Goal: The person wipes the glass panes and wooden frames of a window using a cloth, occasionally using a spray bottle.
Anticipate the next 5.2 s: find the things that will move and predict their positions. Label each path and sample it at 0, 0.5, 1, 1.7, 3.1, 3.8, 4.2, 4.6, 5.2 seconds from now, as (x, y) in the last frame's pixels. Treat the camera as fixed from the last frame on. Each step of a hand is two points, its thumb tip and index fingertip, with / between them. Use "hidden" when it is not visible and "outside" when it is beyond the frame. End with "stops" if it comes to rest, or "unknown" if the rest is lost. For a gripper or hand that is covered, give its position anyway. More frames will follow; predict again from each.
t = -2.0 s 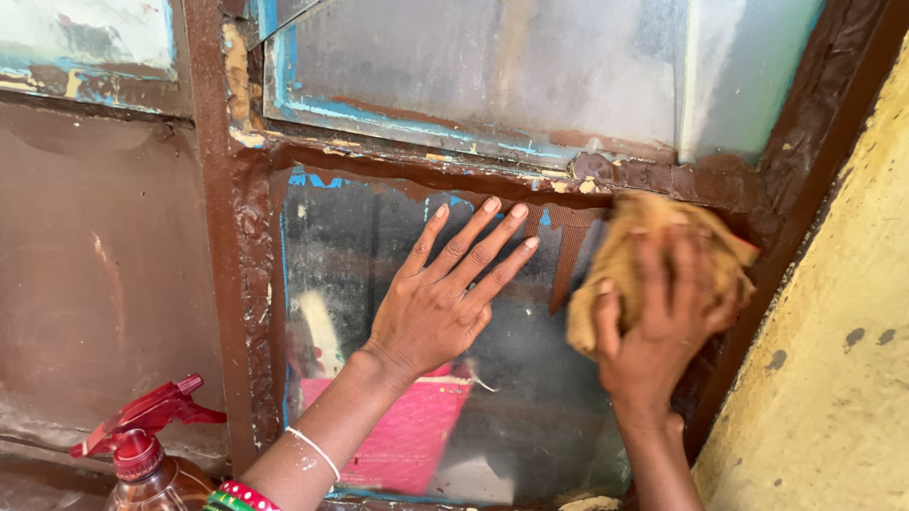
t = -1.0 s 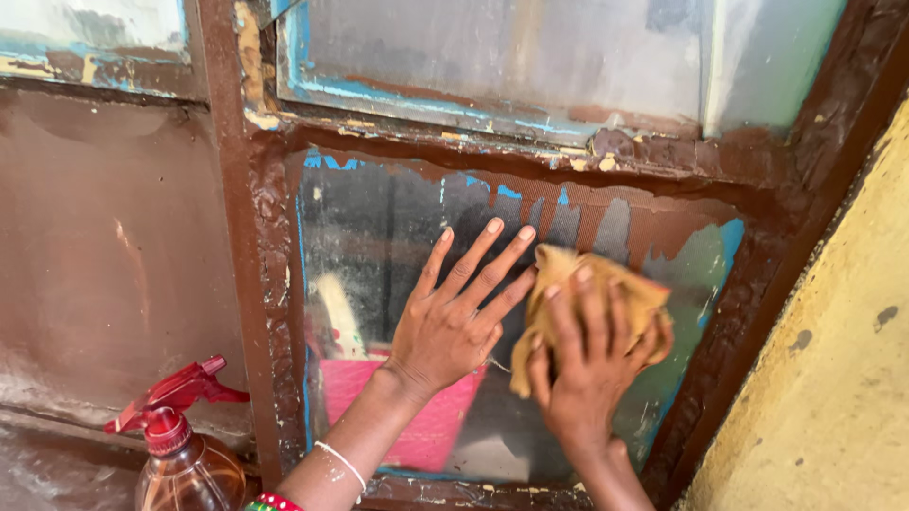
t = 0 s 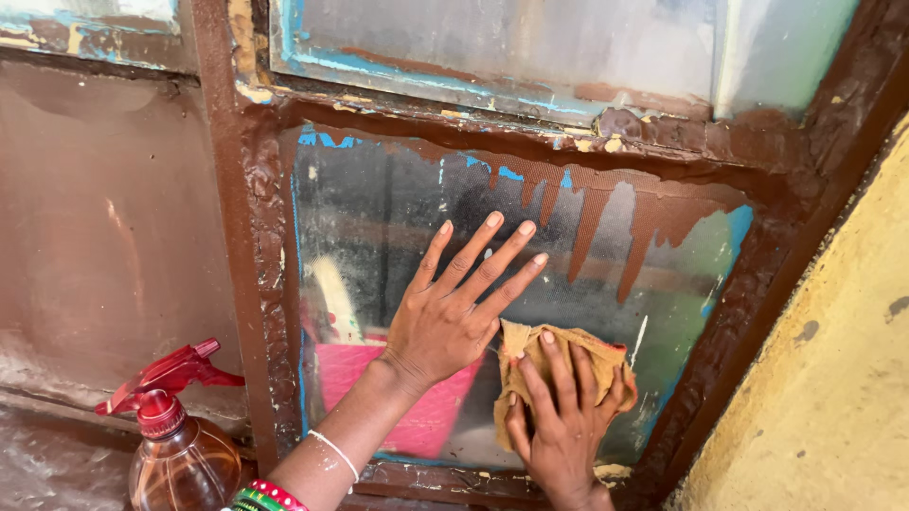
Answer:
tan cleaning cloth: (562, 376) (588, 370) (689, 243) (672, 278) (565, 439) (528, 432) (529, 431) (534, 435) (541, 438)
left hand: (500, 305)/(546, 253) (490, 309)/(537, 253) (587, 272)/(634, 214) (584, 274)/(629, 222) (471, 441)/(500, 404) (465, 444)/(497, 405) (475, 444)/(498, 408) (463, 444)/(498, 408) (463, 444)/(497, 407)
right hand: (516, 393)/(529, 351) (544, 382)/(562, 340) (643, 258)/(671, 212) (635, 292)/(658, 252) (548, 425)/(597, 418) (499, 443)/(554, 409) (487, 454)/(539, 415) (505, 452)/(556, 415) (522, 448)/(573, 408)

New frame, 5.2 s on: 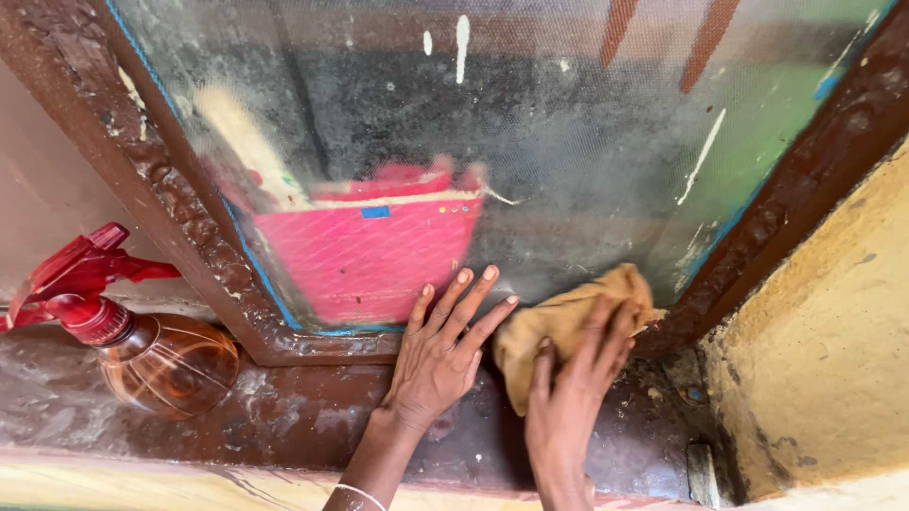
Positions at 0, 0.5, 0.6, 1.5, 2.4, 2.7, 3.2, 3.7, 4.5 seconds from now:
tan cleaning cloth: (571, 329) (569, 330) (552, 334) (562, 351) (591, 357) (567, 351) (565, 372) (584, 343) (537, 351)
left hand: (474, 342)/(512, 298) (473, 343)/(513, 300) (472, 341)/(511, 301) (451, 325)/(470, 271) (451, 330)/(470, 279) (456, 348)/(491, 307) (526, 356)/(573, 326) (531, 370)/(576, 344) (419, 327)/(451, 308)
right hand: (547, 341)/(614, 291) (543, 350)/(608, 294) (530, 365)/(578, 298) (535, 359)/(605, 305) (560, 359)/(648, 335) (558, 358)/(632, 336) (566, 373)/(626, 337) (544, 346)/(603, 328) (520, 391)/(568, 336)

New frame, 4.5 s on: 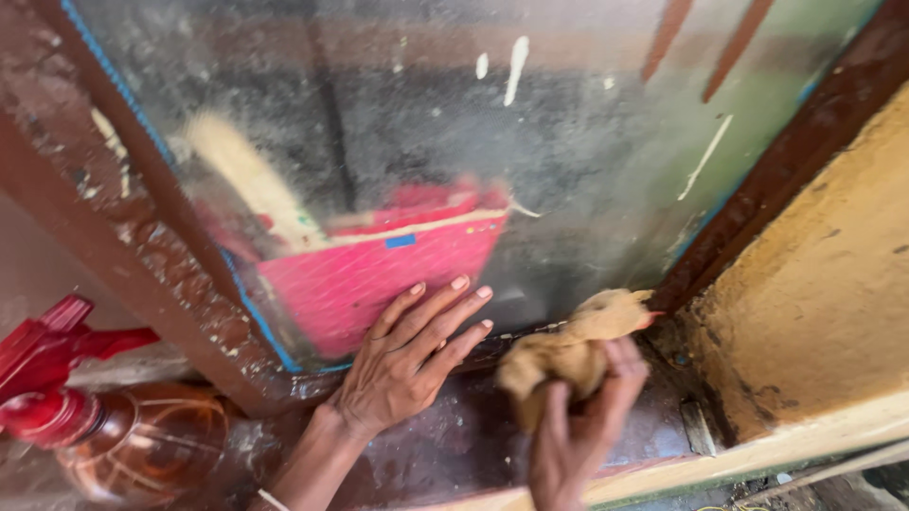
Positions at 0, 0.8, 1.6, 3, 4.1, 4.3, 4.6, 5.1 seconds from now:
tan cleaning cloth: (571, 352) (538, 362) (542, 353) (538, 357) (501, 382) (490, 382) (459, 390) (457, 392)
left hand: (448, 349)/(485, 324) (453, 370)/(473, 321) (455, 372)/(476, 330) (441, 380)/(477, 324) (450, 381)/(476, 334) (414, 409)/(437, 360) (311, 400)/(334, 379) (295, 394)/(324, 390)
right hand: (559, 394)/(602, 333) (509, 381)/(497, 355) (537, 395)/(503, 379) (544, 397)/(516, 361) (481, 419)/(463, 384) (482, 417)/(463, 386) (452, 422)/(421, 392) (460, 424)/(444, 383)

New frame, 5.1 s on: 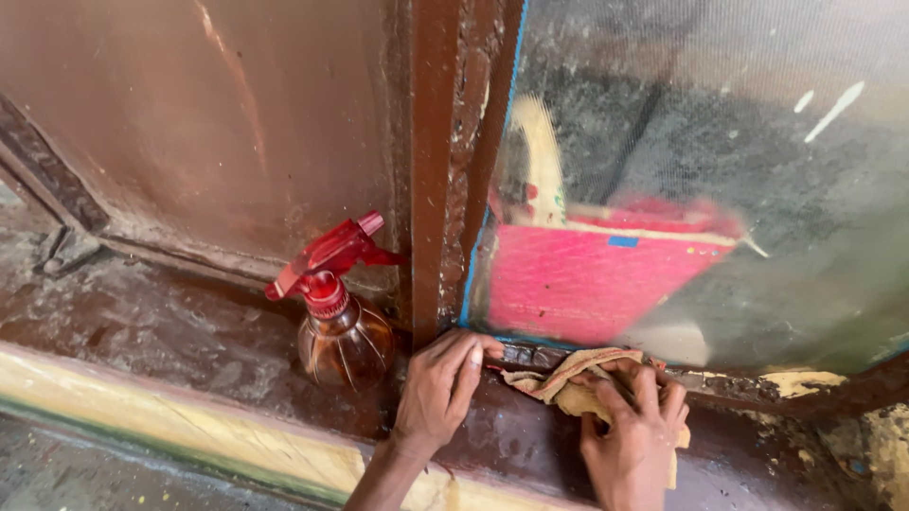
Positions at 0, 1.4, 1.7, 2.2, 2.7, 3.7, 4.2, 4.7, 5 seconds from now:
tan cleaning cloth: (596, 389) (525, 372) (505, 362) (493, 370) (479, 359) (463, 330) (468, 336) (480, 344) (518, 321)
left hand: (477, 340)/(493, 345) (442, 348)/(458, 317) (440, 349)/(458, 318) (434, 351)/(456, 318) (425, 350)/(441, 322) (411, 343)/(393, 282) (408, 350)/(390, 288) (411, 349)/(401, 294) (423, 347)/(411, 292)
right hand: (591, 418)/(587, 376) (505, 406)/(495, 359) (488, 404)/(475, 354) (467, 405)/(449, 356) (451, 388)/(437, 356) (430, 364)/(415, 328) (435, 375)/(418, 341) (458, 393)/(438, 359) (526, 361)/(507, 326)

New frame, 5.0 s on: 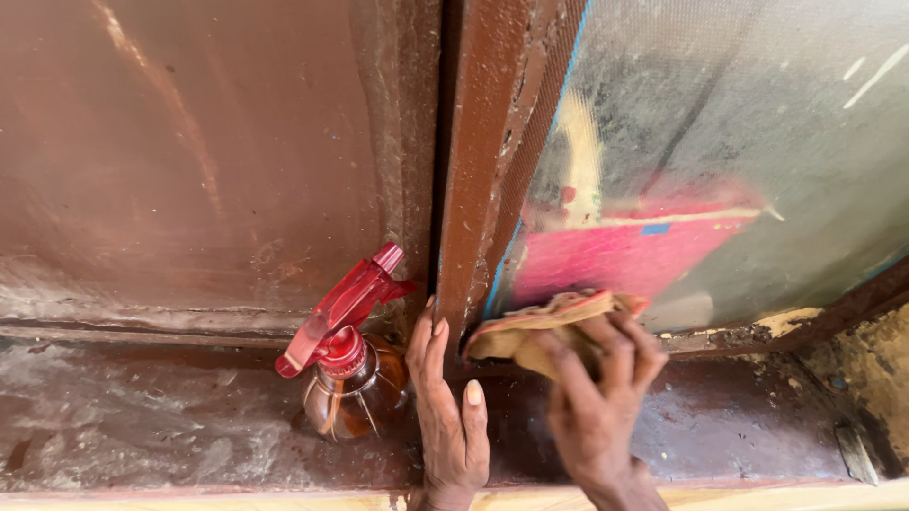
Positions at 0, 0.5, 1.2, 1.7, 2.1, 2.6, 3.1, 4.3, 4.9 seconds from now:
tan cleaning cloth: (554, 329) (539, 340) (520, 360) (567, 362) (612, 369) (685, 370) (698, 373) (694, 386) (759, 366)
left hand: (472, 384)/(439, 325) (474, 378)/(439, 318) (470, 381)/(436, 325) (491, 396)/(462, 336) (545, 420)/(552, 375) (576, 396)/(583, 356) (649, 362)/(655, 349) (673, 383)/(672, 339) (674, 386)/(671, 343)
right hand: (569, 368)/(547, 337) (541, 371)/(517, 334) (504, 413)/(478, 383) (571, 397)/(558, 373) (598, 406)/(590, 374) (692, 397)/(682, 352) (709, 402)/(685, 361) (685, 420)/(663, 368) (752, 403)/(738, 354)

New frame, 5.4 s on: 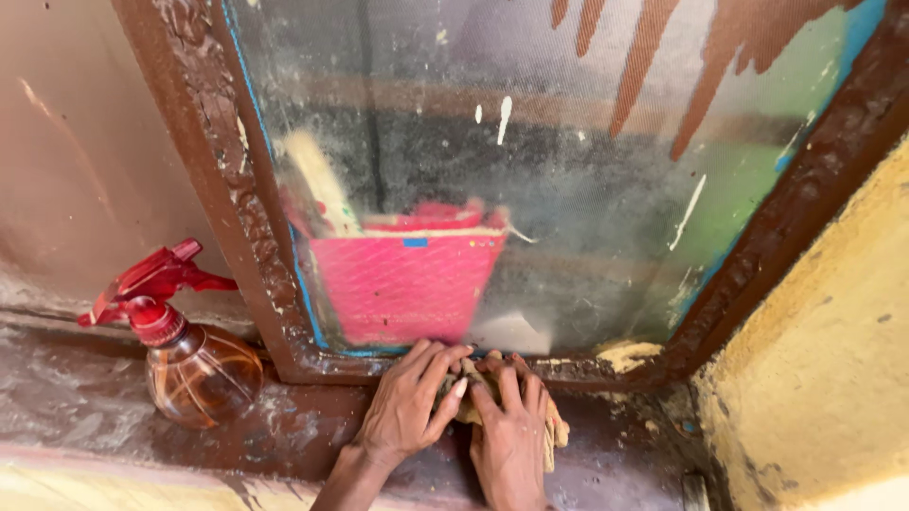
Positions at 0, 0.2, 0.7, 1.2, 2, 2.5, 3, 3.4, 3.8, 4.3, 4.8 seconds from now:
tan cleaning cloth: (508, 397) (554, 398) (512, 400) (544, 381) (534, 389) (568, 342) (529, 391) (548, 350) (460, 355) (450, 283) (405, 321)
left hand: (462, 387)/(462, 350) (461, 382)/(463, 349) (463, 381)/(464, 352) (461, 381)/(461, 356) (460, 380)/(461, 354) (445, 375)/(459, 349) (446, 379)/(459, 344) (401, 375)/(412, 351) (317, 337)/(332, 317) (290, 336)/(309, 314) (267, 337)/(287, 320)
right hand: (491, 424)/(473, 377) (555, 435)/(536, 381) (509, 438)/(492, 389) (537, 389)/(561, 358) (526, 412)/(509, 364) (552, 376)/(561, 333) (510, 421)/(494, 371) (540, 391)/(547, 341) (451, 380)/(444, 333) (459, 318)/(456, 264) (404, 331)/(388, 307)

